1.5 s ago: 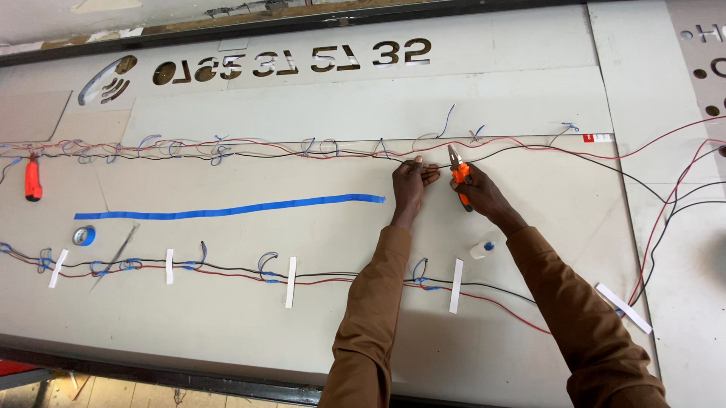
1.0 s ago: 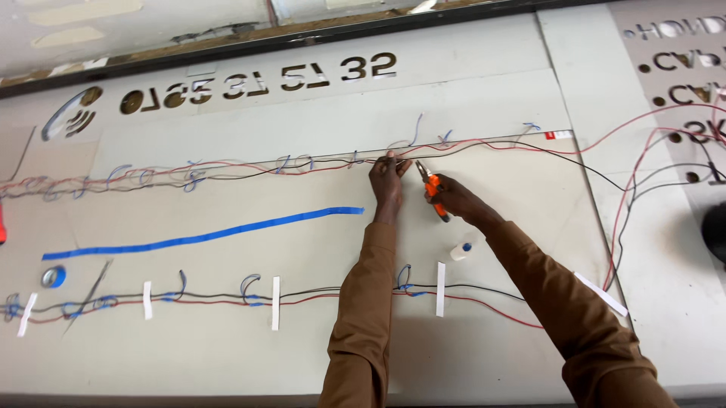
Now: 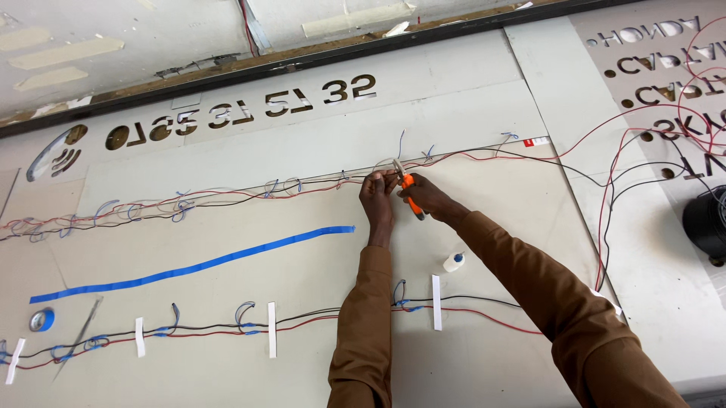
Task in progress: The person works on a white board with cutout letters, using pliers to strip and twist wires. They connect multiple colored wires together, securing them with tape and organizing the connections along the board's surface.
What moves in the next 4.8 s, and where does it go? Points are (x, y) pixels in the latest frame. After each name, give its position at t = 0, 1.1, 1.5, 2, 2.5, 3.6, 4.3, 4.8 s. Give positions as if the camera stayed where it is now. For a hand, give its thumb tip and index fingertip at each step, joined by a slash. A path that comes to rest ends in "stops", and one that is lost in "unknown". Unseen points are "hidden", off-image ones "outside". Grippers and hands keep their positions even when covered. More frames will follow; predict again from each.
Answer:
orange-handled pliers: (408, 187) (410, 180) (441, 195) stops
long black wire: (389, 171) (390, 167) (393, 164) (387, 154) (392, 165) (406, 180) (398, 174) (397, 176)
long red wire: (400, 164) (407, 163) (410, 164) (393, 157) (395, 161) (412, 160) (436, 152) (414, 144)
short blue lead wire: (400, 145) (400, 145) (400, 145) (400, 145) (397, 158) (397, 164) stops
left hand: (377, 164)/(385, 162) (403, 169)/(398, 165) (399, 165)/(402, 163) (385, 151)/(390, 147) (392, 168)/(389, 153) (406, 173)/(407, 161) (406, 172)/(405, 175) (405, 174)/(399, 171)
right hand: (394, 196)/(391, 185) (406, 200)/(399, 187) (442, 209)/(433, 194) (387, 148)/(405, 137) (392, 142)/(388, 140) (421, 184)/(417, 186) (404, 173)/(402, 175) (402, 174)/(400, 181)

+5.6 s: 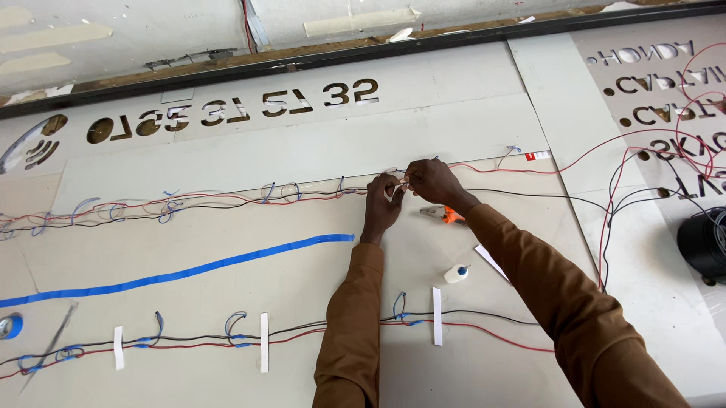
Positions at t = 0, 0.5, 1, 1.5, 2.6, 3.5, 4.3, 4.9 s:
right hand: (406, 183)/(402, 186) (403, 187)/(404, 192) (408, 187)/(401, 171) (401, 191)/(398, 186) (407, 193)/(401, 193) (410, 196)/(396, 180) (401, 188)/(399, 184) (398, 192)/(396, 187)

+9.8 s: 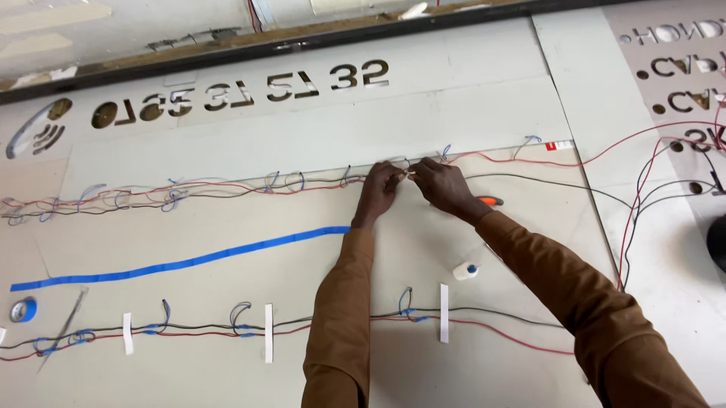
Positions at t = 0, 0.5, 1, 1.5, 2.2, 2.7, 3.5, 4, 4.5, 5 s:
orange-handled pliers: (484, 202) (484, 202) (484, 202) (494, 252) (671, 258) (556, 214) (543, 193) (541, 191) (515, 211) (530, 216)
long black wire: (407, 175) (406, 173) (416, 179) (426, 187) (458, 172) (451, 169) (451, 171) (459, 171) (457, 156) (451, 155)
long red wire: (458, 159) (458, 159) (427, 162) (437, 153) (437, 153) (442, 157) (452, 161) (447, 168) (450, 165) (438, 162)
left hand: (412, 171)/(413, 175) (412, 167)/(416, 172) (415, 174)/(418, 178) (428, 178)/(425, 175) (445, 167)/(449, 167) (442, 156)/(445, 160) (429, 151)/(445, 148) (468, 173)/(451, 164) (452, 159)/(461, 150) (451, 157)/(451, 161)
right hand: (410, 177)/(411, 176) (406, 181)/(403, 189) (429, 168)/(422, 166) (463, 232)/(465, 202) (502, 219)/(492, 214) (457, 208)/(448, 194) (454, 193)/(449, 175) (459, 202)/(457, 180) (461, 223)/(460, 195) (458, 183)/(452, 149)

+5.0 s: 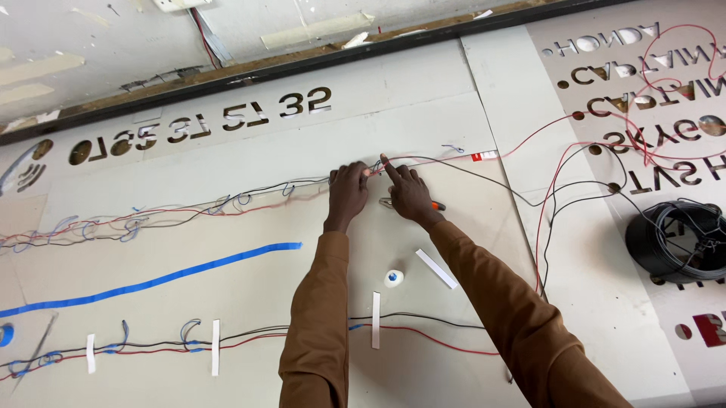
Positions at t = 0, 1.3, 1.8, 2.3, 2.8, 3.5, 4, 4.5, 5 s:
long black wire: (372, 165) (364, 145) (363, 140) (376, 167) (377, 186) (377, 190) (376, 192) (378, 189) (371, 192)
long red wire: (375, 172) (367, 152) (364, 148) (365, 175) (345, 190) (325, 188) stops
short blue lead wire: (374, 170) (374, 166) (378, 175) (398, 179) (379, 181) (374, 180) stops
left hand: (371, 168)/(374, 171) (363, 144)/(373, 147) (361, 138)/(370, 140) (377, 168)/(380, 164) (380, 190)/(377, 184) (381, 194)/(377, 188) (384, 193)/(379, 193) (383, 189)/(388, 187) (383, 186)/(389, 190)
right hand: (387, 191)/(378, 160) (355, 192)/(362, 156) (382, 177)/(383, 177) (413, 187)/(408, 188) (394, 202)/(392, 204) (388, 188)/(384, 192) (383, 188)/(381, 191) (376, 193)/(378, 193) (378, 202)/(374, 195)

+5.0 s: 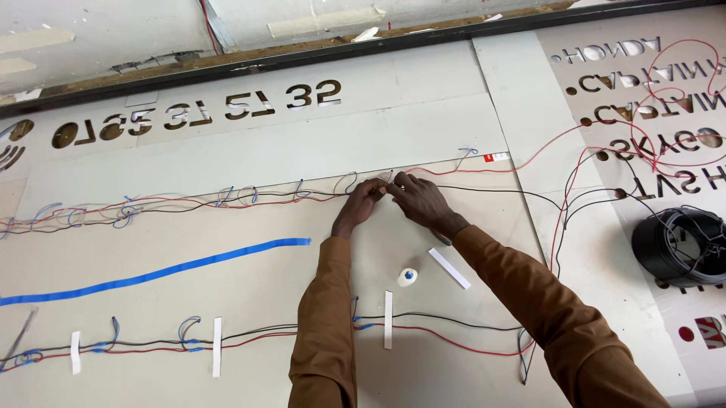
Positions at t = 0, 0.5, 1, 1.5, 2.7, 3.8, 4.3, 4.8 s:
right hand: (391, 200)/(388, 193) (382, 183)/(384, 186) (386, 195)/(379, 181) (391, 194)/(387, 193) (389, 184)/(391, 178) (384, 180)/(382, 187) (388, 195)/(389, 173) (384, 178)/(381, 179)

